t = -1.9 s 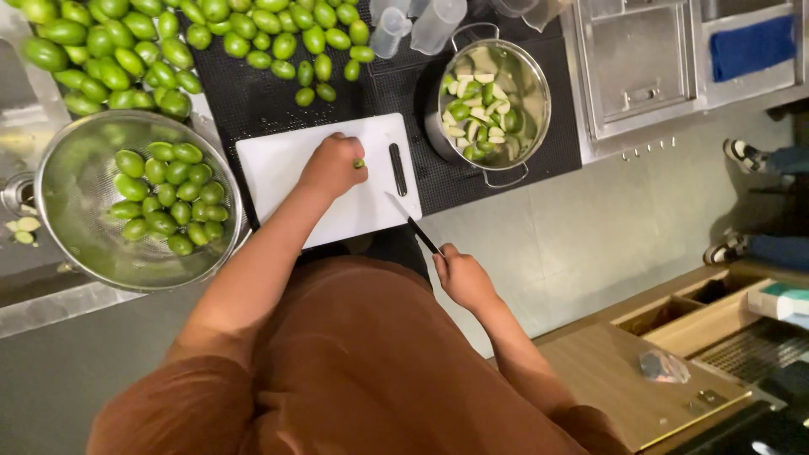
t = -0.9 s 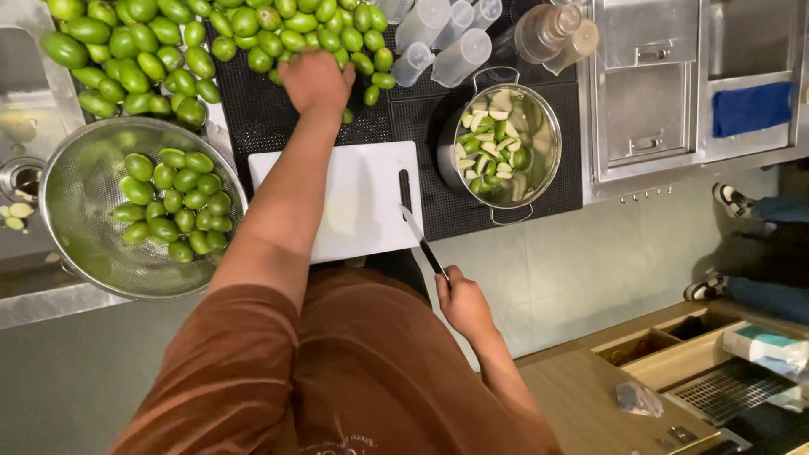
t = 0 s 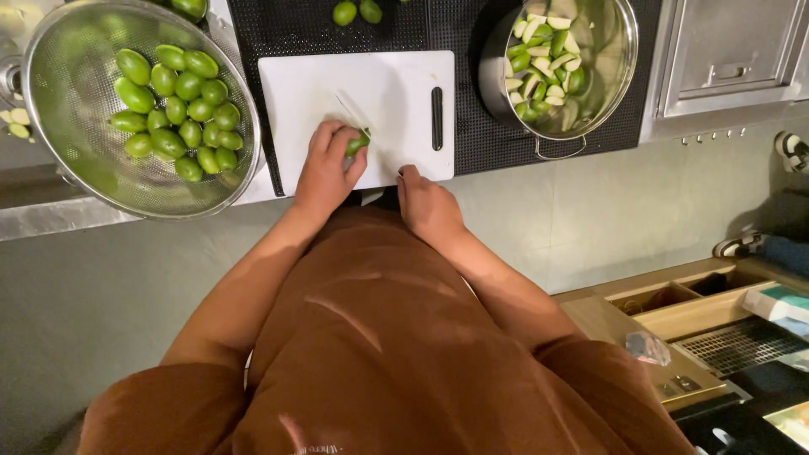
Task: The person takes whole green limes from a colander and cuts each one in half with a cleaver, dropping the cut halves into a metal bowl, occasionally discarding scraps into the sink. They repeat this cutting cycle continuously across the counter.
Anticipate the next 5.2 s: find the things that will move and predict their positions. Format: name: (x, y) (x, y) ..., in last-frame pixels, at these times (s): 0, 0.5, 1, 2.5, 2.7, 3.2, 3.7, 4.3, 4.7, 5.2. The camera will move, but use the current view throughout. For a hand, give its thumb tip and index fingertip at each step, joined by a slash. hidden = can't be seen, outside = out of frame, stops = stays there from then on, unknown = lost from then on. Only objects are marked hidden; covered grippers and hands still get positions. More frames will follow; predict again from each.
steel cleaver with wooden handle: (363, 124) (351, 114) (387, 86) (342, 97) (345, 91) (341, 115) (538, 89) (464, 141) (536, 121) (598, 105)
green lime: (356, 142) (361, 140) (351, 135) (341, 113) (316, 94) (277, 111) (202, 49) (501, 103) (577, 129) (578, 138)
left hand: (364, 153)/(360, 137) (367, 152)/(360, 139) (356, 146)/(358, 127) (331, 98)/(346, 99) (313, 83)/(353, 84) (292, 106)/(317, 80) (280, 80)/(267, 46) (477, 72)/(520, 76) (587, 146)/(574, 104) (607, 174)/(603, 100)
right hand: (400, 182)/(406, 180) (391, 165)/(391, 156) (406, 134)/(411, 126) (372, 160)/(378, 153) (361, 163)/(369, 158) (353, 185)/(355, 170) (504, 185)/(482, 184) (511, 222)/(544, 118) (577, 228)/(587, 132) (630, 224)/(577, 145)

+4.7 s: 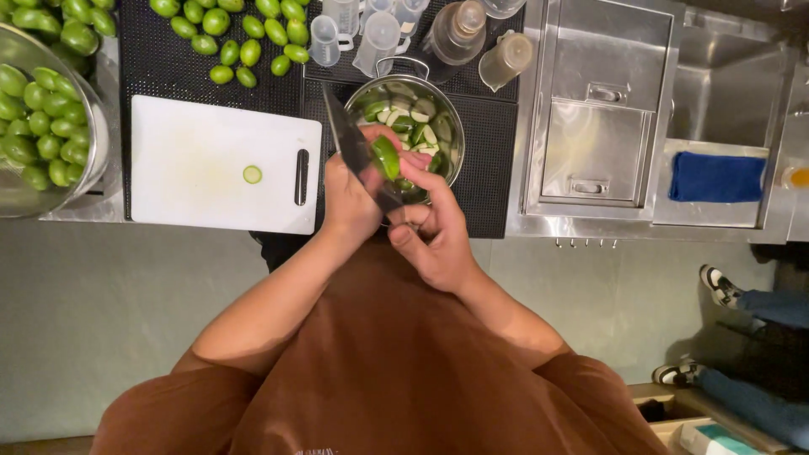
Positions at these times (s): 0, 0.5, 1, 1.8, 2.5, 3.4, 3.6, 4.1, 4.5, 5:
steel cleaver with wooden handle: (362, 152) (409, 144) (421, 142) (452, 114) (353, 148) (389, 128) (417, 132) (399, 126) (408, 119) (424, 106)
green lime: (386, 157) (380, 161) (383, 168) (343, 146) (373, 153) (376, 163) (377, 169) (379, 158) (378, 160) (397, 161)
left hand: (377, 162)/(395, 143) (384, 180)/(412, 140) (425, 186)/(408, 161) (344, 112)/(364, 113) (338, 116)/(384, 134) (380, 187)/(402, 134) (409, 191)/(409, 142) (412, 174)/(409, 131) (422, 163)/(394, 132) (385, 139)/(406, 126)
right hand: (397, 234)/(410, 165) (436, 231)/(411, 177) (446, 220)/(406, 194) (432, 181)/(429, 176) (402, 213)/(398, 160) (430, 204)/(400, 170) (450, 190)/(406, 188) (430, 201)/(403, 164) (432, 195)/(407, 188) (439, 179)/(413, 154)

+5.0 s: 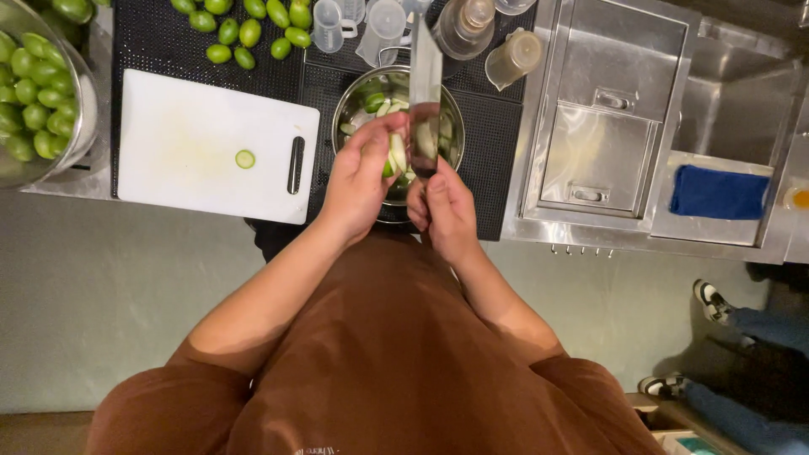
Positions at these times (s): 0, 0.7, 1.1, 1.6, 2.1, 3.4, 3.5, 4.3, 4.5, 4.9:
steel cleaver with wooden handle: (425, 104) (450, 125) (462, 120) (398, 145) (361, 137) (361, 176) (370, 178) (394, 135) (392, 131) (393, 123)
green lime: (393, 157) (389, 169) (382, 178) (383, 147) (381, 147) (375, 165) (379, 167) (359, 172) (359, 175) (354, 164)
left hand: (382, 134)/(404, 123) (384, 140)/(396, 138) (389, 150)/(404, 141) (363, 131)/(389, 119) (356, 132)/(389, 129) (344, 151)/(393, 129) (379, 157)/(397, 158) (402, 187)/(401, 169) (401, 181)/(398, 156) (366, 152)/(388, 118)
right hand: (435, 178)/(410, 151) (403, 166)/(464, 110) (419, 156)/(470, 111) (423, 203)/(410, 157) (401, 217)/(396, 162) (405, 233)/(400, 172) (403, 237)/(399, 176) (411, 205)/(391, 170) (401, 201)/(393, 176) (402, 198)/(386, 172)

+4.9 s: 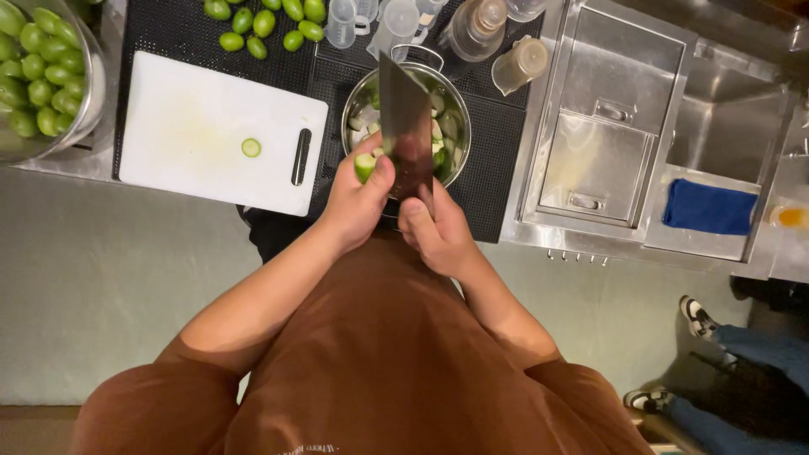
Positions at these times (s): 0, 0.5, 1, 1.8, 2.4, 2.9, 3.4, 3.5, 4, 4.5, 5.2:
steel cleaver with wooden handle: (407, 129) (460, 106) (491, 92) (453, 112) (369, 149) (397, 153) (419, 136) (436, 126) (401, 105) (417, 96) (467, 106)
green lime: (367, 167) (379, 164) (388, 165) (387, 149) (385, 150) (392, 163) (380, 146) (389, 152) (364, 135) (379, 135) (403, 167)
left hand: (381, 155)/(403, 124) (377, 139)/(398, 111) (390, 153)/(393, 145) (373, 145)/(390, 120) (373, 143)/(393, 133) (380, 158)/(394, 144) (406, 166)/(403, 142) (419, 185)/(409, 148) (400, 133)/(406, 133) (398, 111)/(418, 115) (402, 142)/(408, 136)
right hand: (411, 203)/(396, 177) (415, 183)/(445, 138) (414, 168)/(433, 155) (480, 191)/(437, 173) (413, 228)/(405, 161) (423, 229)/(410, 174) (429, 214)/(410, 159) (445, 209)/(410, 186) (415, 173)/(404, 202) (411, 174)/(402, 183) (417, 166)/(459, 123)

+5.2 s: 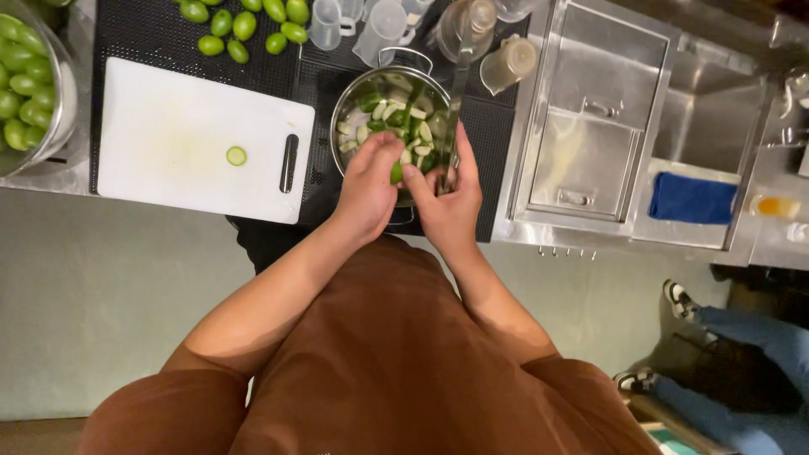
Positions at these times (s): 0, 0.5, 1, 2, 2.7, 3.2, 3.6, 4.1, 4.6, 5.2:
steel cleaver with wooden handle: (458, 107) (469, 105) (380, 150) (373, 163) (397, 141) (391, 133) (373, 123) (381, 119) (386, 137) (462, 97)
green lime: (397, 169) (372, 165) (386, 155) (387, 162) (370, 166) (371, 160) (369, 161) (367, 161) (384, 161) (390, 165)
left hand: (395, 145)/(400, 139) (364, 138)/(384, 132) (357, 127)/(395, 132) (394, 163)/(411, 166) (385, 161)/(421, 156) (386, 150)/(406, 142) (362, 130)/(397, 131) (379, 141)/(408, 138) (362, 139)/(399, 135) (373, 136)/(391, 138)
right hand: (410, 168)/(450, 124) (430, 153)/(468, 121) (416, 215)/(407, 165) (413, 228)/(402, 173) (432, 212)/(396, 185) (407, 203)/(408, 183) (399, 196)/(405, 188) (394, 191)/(402, 157) (392, 192)/(397, 153) (402, 171)/(436, 127)

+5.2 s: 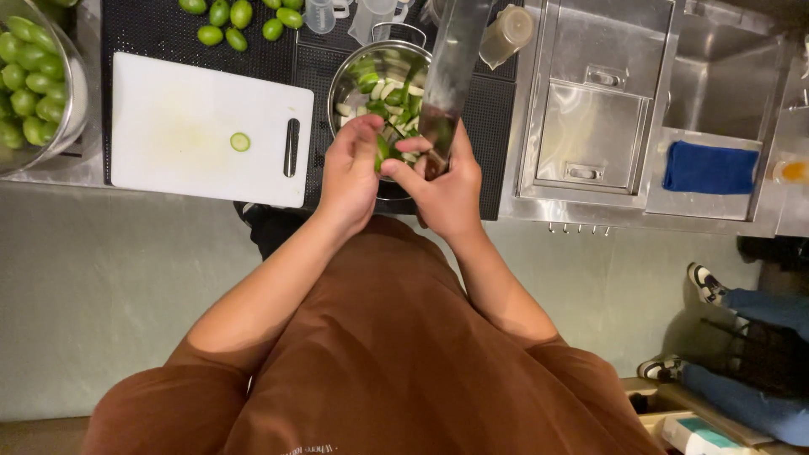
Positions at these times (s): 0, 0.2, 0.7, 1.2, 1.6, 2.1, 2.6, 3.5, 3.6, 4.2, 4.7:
steel cleaver with wooden handle: (451, 76) (434, 75) (431, 75) (468, 66) (484, 60) (479, 54) (474, 59) (402, 119) (390, 132) (367, 149) (353, 165)
green lime: (383, 153) (391, 152) (383, 157) (395, 144) (407, 139) (406, 130) (388, 140) (368, 144) (371, 148) (381, 146) (390, 144)
left hand: (362, 124)/(383, 124) (382, 134)/(378, 138) (384, 132)/(385, 132) (390, 121)/(399, 124) (403, 116)/(414, 117) (414, 138)/(409, 116) (393, 138)/(405, 109) (368, 124)/(374, 109) (371, 130)/(380, 114) (376, 139)/(385, 119) (372, 130)/(385, 127)
right hand: (392, 158)/(426, 110) (387, 161)/(405, 124) (395, 148)/(403, 135) (411, 137)/(418, 124) (420, 128)/(425, 120) (424, 127)/(427, 118) (431, 116)/(430, 116) (436, 186)/(409, 157) (419, 201)/(408, 144) (404, 204)/(403, 150) (396, 211)/(401, 143)

